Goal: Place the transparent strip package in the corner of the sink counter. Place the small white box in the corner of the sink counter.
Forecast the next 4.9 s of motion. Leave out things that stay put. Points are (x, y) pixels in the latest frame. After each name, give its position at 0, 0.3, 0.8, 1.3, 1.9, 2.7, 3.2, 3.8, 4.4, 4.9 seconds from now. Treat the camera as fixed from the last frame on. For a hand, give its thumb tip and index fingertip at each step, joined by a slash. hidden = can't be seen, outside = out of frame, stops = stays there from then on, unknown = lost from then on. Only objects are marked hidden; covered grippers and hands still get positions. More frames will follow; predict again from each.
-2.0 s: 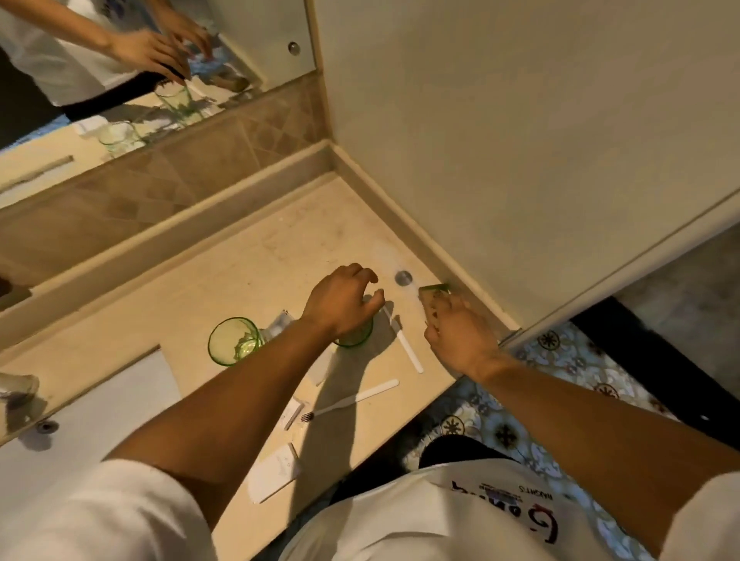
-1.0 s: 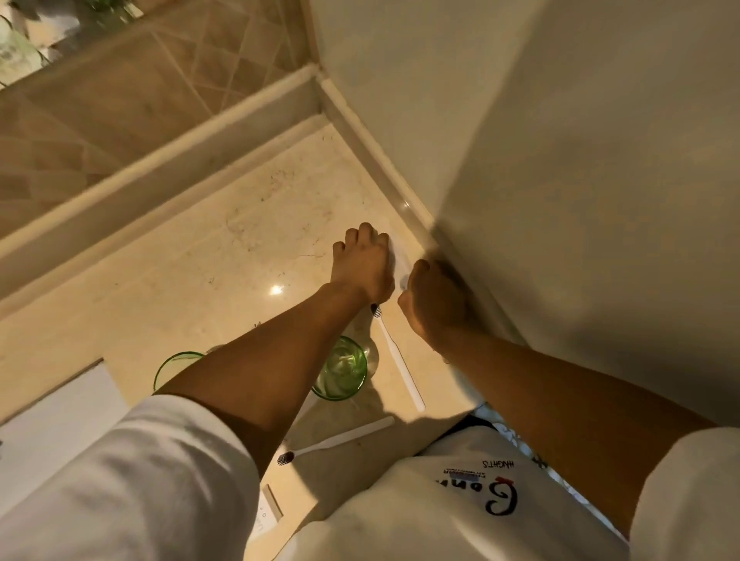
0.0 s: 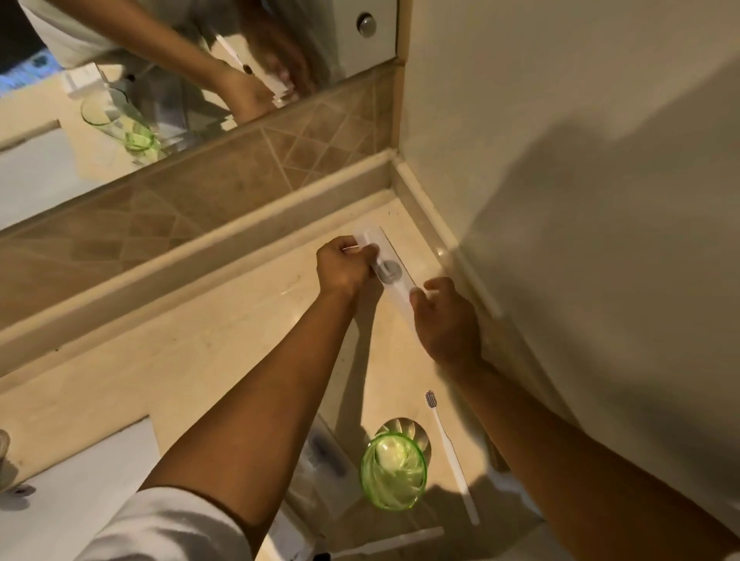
long transparent strip package with gray dot: (395, 281) (396, 251) (402, 253) (405, 250) (416, 245) stops
long transparent strip package with gray dot: hidden hidden hidden hidden hidden hidden hidden (237, 531) (237, 531) (253, 518)
small white box labeled HOTEL: (289, 536) (289, 536) (289, 536) (289, 536) (289, 536) (289, 536) (289, 536) (289, 536) (283, 524) (312, 503)
left hand: (376, 248)/(367, 247) (378, 235)/(375, 233) (384, 233)/(367, 230) (390, 257)/(389, 235) (399, 246)/(399, 227) (393, 277)/(387, 263) (343, 408)/(347, 412) outside outside/(227, 541) outside/(250, 509)
right hand: (418, 291)/(423, 296) (419, 291)/(418, 301) (413, 298)/(433, 276) (390, 312)/(409, 283) (395, 306)/(413, 278) (417, 327)/(419, 302) (464, 427)/(457, 413) (394, 546)/(389, 536) outside/(280, 517) (303, 548)/(316, 486)

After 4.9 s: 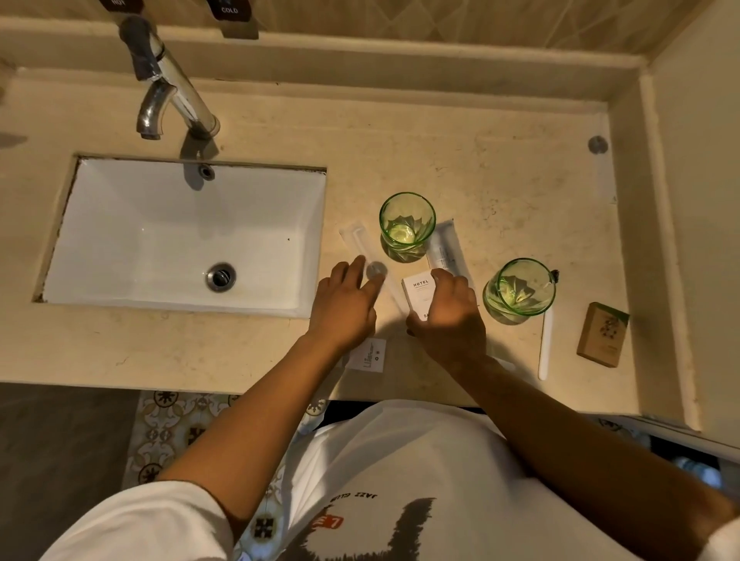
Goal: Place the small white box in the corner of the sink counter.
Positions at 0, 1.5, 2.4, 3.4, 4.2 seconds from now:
long transparent strip package with gray dot: (380, 275) (350, 251) (563, 164) (566, 148) (571, 151)
left hand: (365, 308)/(374, 273) (355, 258)/(339, 238) (546, 172)/(547, 173) (561, 157)/(568, 135) (569, 153)/(570, 133)
right hand: (412, 312)/(438, 281) (374, 257)/(375, 261) (583, 186)/(581, 178) (554, 187)/(565, 170) (563, 179)/(573, 164)

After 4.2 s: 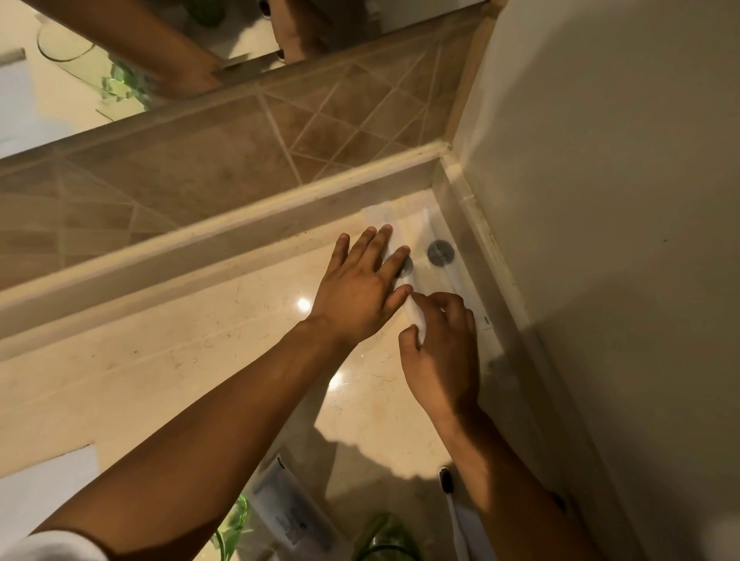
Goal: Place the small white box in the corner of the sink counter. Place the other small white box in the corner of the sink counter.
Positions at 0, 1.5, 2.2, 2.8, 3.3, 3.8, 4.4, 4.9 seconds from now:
small white box labeled HOTEL: outside outside outside outside (312, 366) (330, 247) stops
left hand: (406, 283)/(401, 246) outside outside outside (319, 410)/(301, 364) (328, 283)/(325, 255) (332, 280)/(321, 239) (166, 515)/(171, 483)
right hand: (409, 325)/(416, 296) outside outside outside (340, 379)/(342, 360) (351, 268)/(347, 249) (346, 265)/(352, 242) (285, 454)/(267, 438)

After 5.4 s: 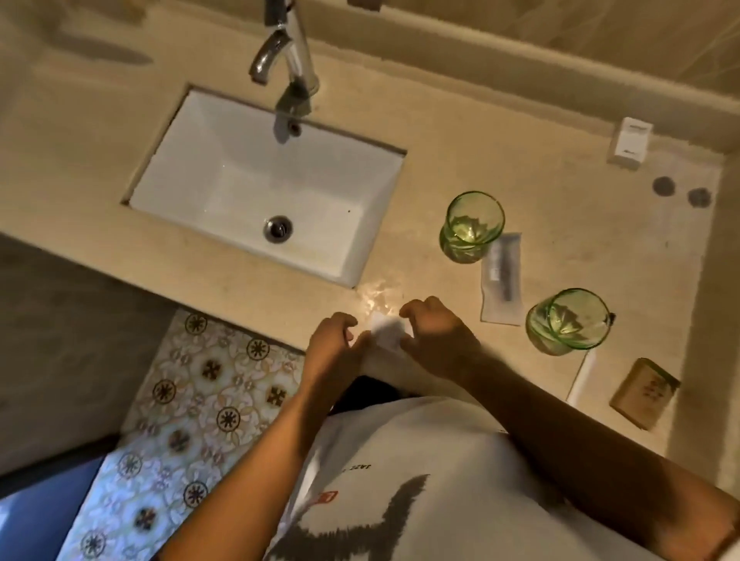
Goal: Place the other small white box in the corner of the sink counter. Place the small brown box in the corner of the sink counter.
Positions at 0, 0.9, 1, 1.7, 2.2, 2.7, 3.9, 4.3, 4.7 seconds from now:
small white box: (385, 331) (489, 218) (536, 190) (585, 162) (589, 153) (594, 142) (620, 125) (614, 132) (614, 132)
small brown box with green edge: (644, 393) (644, 393) (644, 393) (644, 393) (644, 393) (644, 393) (644, 393) (644, 393) (672, 390)
left hand: (367, 332)/(356, 325) (478, 230)/(460, 210) (520, 211)/(502, 183) (568, 153)/(570, 157) (581, 167)/(580, 147) (579, 159)/(590, 145) (601, 158)/(613, 119) (640, 226)/(639, 222) (663, 329)/(653, 329)
right hand: (403, 341)/(408, 322) (528, 215)/(536, 186) (572, 193)/(582, 175) (604, 158)/(610, 146) (628, 159)/(638, 145) (625, 152)/(635, 135) (656, 205)/(680, 184) (679, 327)/(695, 317) (623, 397)/(659, 396)

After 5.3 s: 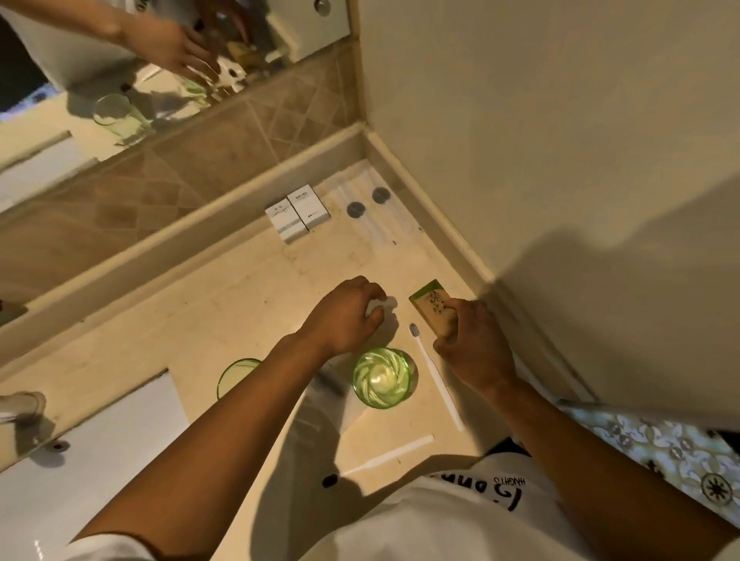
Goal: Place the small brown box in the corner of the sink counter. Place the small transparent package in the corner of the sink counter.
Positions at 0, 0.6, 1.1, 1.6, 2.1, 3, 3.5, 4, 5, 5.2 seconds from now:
small brown box with green edge: (436, 309) (308, 211) (296, 208) (296, 204) stops
small translucent packet with dark item: (328, 393) (328, 393) (328, 393) (328, 393) (328, 393) (328, 393) (328, 393) (328, 393) (289, 303) (295, 301)
left hand: (375, 307)/(374, 297) (269, 266)/(253, 250) (268, 268)/(252, 245) (267, 266)/(250, 243) (267, 265)/(251, 243) (267, 266)/(251, 243) (265, 264)/(253, 245) (218, 302)/(197, 287) stops
right hand: (437, 337)/(447, 306) (325, 226)/(307, 198) (310, 209)/(290, 192) (313, 203)/(300, 191) (302, 208)/(298, 195) (298, 236)/(298, 192) (285, 285)/(280, 273) (296, 370)/(284, 337) (278, 316)/(284, 296) (284, 312)/(290, 296)

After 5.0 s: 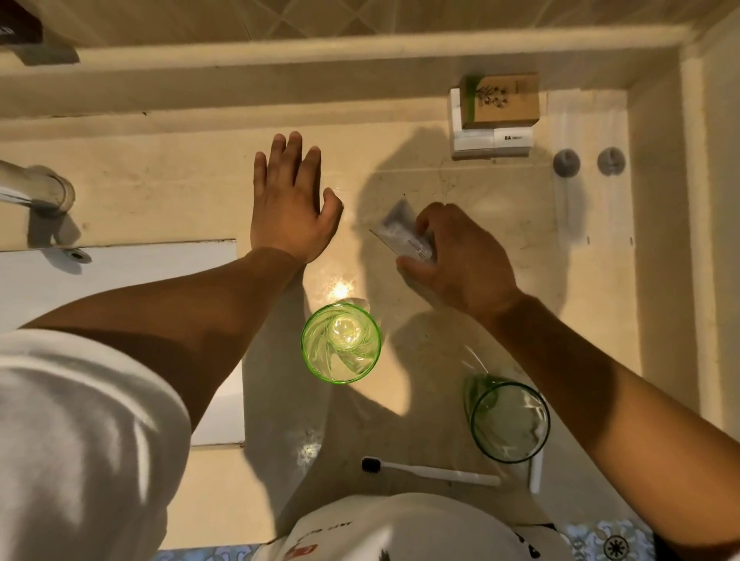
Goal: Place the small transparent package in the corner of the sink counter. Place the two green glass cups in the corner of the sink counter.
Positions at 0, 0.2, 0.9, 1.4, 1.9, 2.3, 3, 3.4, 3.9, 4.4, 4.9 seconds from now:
small translucent packet with dark item: (416, 243) (421, 242) (415, 155) (413, 154) (418, 132) stops
green glass cup: (342, 341) (342, 341) (342, 341) (342, 341) (342, 341) (342, 341) (327, 164) (331, 114) (338, 98) (336, 98) (338, 111)
left hand: (325, 191)/(309, 149) (326, 191)/(309, 149) (327, 190)/(309, 150) (328, 190)/(310, 149) (289, 191)/(275, 165) (235, 192)/(202, 155) stops
right hand: (403, 259)/(422, 235) (410, 254)/(426, 237) (403, 141)/(418, 134) (394, 148)/(410, 138) (405, 328)/(362, 275) (366, 385)/(335, 298) (319, 209)/(346, 137) (323, 161)/(359, 89) (328, 146)/(369, 78) (328, 153)/(371, 84) (404, 264)/(426, 223)

